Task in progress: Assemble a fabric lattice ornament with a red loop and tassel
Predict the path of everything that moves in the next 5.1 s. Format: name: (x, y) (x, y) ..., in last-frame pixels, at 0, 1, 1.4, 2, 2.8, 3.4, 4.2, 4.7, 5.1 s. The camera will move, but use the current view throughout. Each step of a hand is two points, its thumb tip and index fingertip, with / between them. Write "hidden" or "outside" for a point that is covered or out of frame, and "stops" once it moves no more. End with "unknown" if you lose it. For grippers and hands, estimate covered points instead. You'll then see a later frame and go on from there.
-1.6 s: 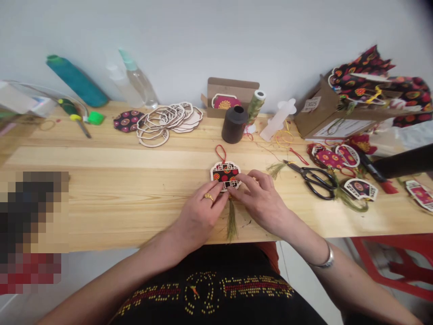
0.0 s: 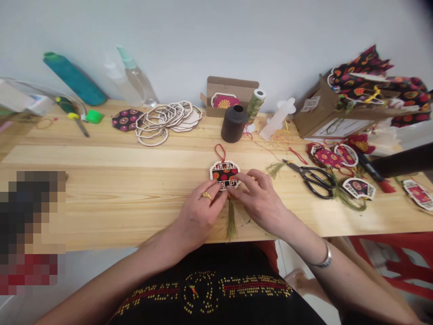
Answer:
left hand: (217, 201)/(228, 190) (218, 199)/(229, 187) (225, 192)/(227, 178) (224, 189)/(224, 180) stops

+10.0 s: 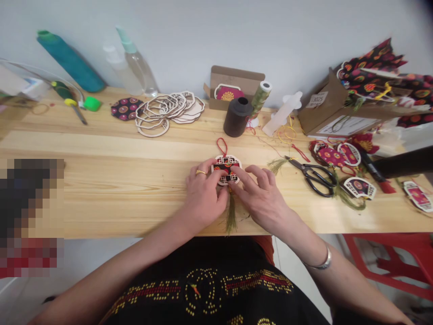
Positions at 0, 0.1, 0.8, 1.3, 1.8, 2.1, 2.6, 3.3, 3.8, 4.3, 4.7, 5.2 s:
left hand: (222, 185)/(226, 177) (223, 185)/(226, 177) (222, 186)/(225, 176) (223, 186)/(225, 176) (223, 186)/(226, 176) (222, 186)/(226, 176) (221, 186)/(225, 176) (220, 187)/(225, 173) (212, 184)/(209, 155) (218, 183)/(208, 150) (197, 165)/(198, 158) (190, 164)/(197, 157)
right hand: (243, 190)/(231, 183) (242, 190)/(231, 183) (241, 191)/(231, 182) (240, 191)/(231, 182) (241, 189)/(230, 181) (242, 188)/(230, 180) (244, 184)/(229, 176) (260, 174)/(252, 153) (257, 176)/(252, 155) (255, 179)/(254, 154) (256, 175)/(252, 158) (251, 174)/(246, 159)

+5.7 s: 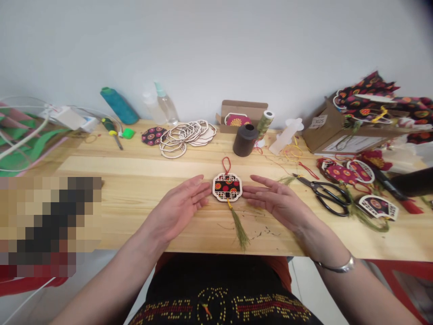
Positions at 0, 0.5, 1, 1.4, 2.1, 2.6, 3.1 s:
black floral lattice ornament with red loop: (227, 187) (209, 185) (185, 178) (179, 175) stops
green tassel with yellow cord: (238, 226) (238, 226) (238, 226) (238, 226) (219, 211) (190, 213) (176, 212)
left hand: (200, 182)/(205, 176) (182, 183)/(187, 176) (156, 176)/(163, 169) (151, 174)/(150, 168) (213, 212)/(217, 208) (189, 200)/(189, 200) (179, 197)/(174, 198)
right hand: (254, 193)/(251, 176) (233, 191)/(230, 173) (205, 179)/(205, 164) (208, 180)/(205, 166) (225, 215)/(224, 221) (215, 213)/(211, 213) (214, 204)/(206, 202)

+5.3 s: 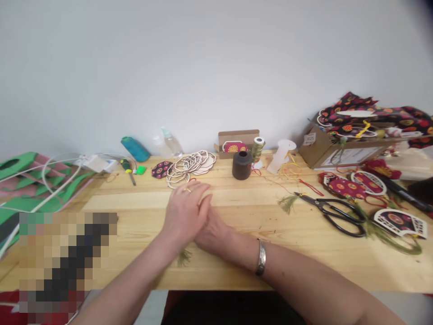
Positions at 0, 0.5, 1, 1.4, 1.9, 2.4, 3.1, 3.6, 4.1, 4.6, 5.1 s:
solid scalloped wooden backing plate: hidden hidden hidden hidden hidden hidden hidden hidden (195, 147) (218, 189) (233, 209)
thin scalloped wooden outline frame: hidden hidden hidden hidden hidden hidden hidden hidden hidden (235, 205) (250, 200)
left hand: (207, 195)/(210, 187) (188, 164)/(189, 162) (206, 164)/(207, 163) (201, 170)/(204, 169) (209, 166)/(210, 165) (209, 165)/(210, 165) (212, 170)/(211, 158) (209, 165)/(205, 155) (194, 142)/(196, 144) (202, 171)/(223, 172) (227, 198)/(234, 191)

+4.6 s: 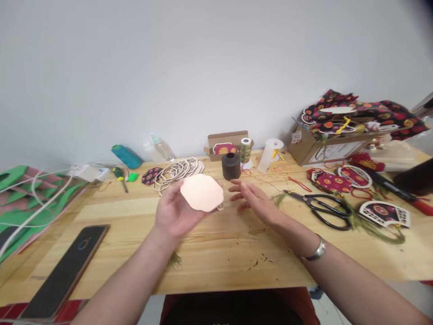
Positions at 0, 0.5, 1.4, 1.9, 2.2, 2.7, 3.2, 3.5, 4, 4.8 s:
solid scalloped wooden backing plate: (202, 192) (222, 211) (227, 208) (231, 200) (230, 200) (230, 199) (230, 201) stops
thin scalloped wooden outline frame: (220, 208) (239, 201) (228, 209) (232, 200) (231, 200) (231, 200) (231, 202) stops
left hand: (185, 176)/(207, 175) (216, 200)/(224, 193) (226, 206)/(230, 193) (226, 204)/(228, 197) (223, 203)/(226, 195) (223, 203)/(227, 195) (223, 203)/(227, 197) (222, 203)/(227, 197) (224, 202)/(229, 199) (222, 201)/(227, 196)
right hand: (238, 185)/(229, 187) (242, 189)/(239, 191) (234, 196)/(232, 194) (238, 188)/(240, 190) (237, 188)/(239, 190) (238, 188)/(238, 190) (238, 188)/(239, 192) (238, 188)/(239, 193) (239, 188)/(237, 193) (237, 190)/(236, 197)

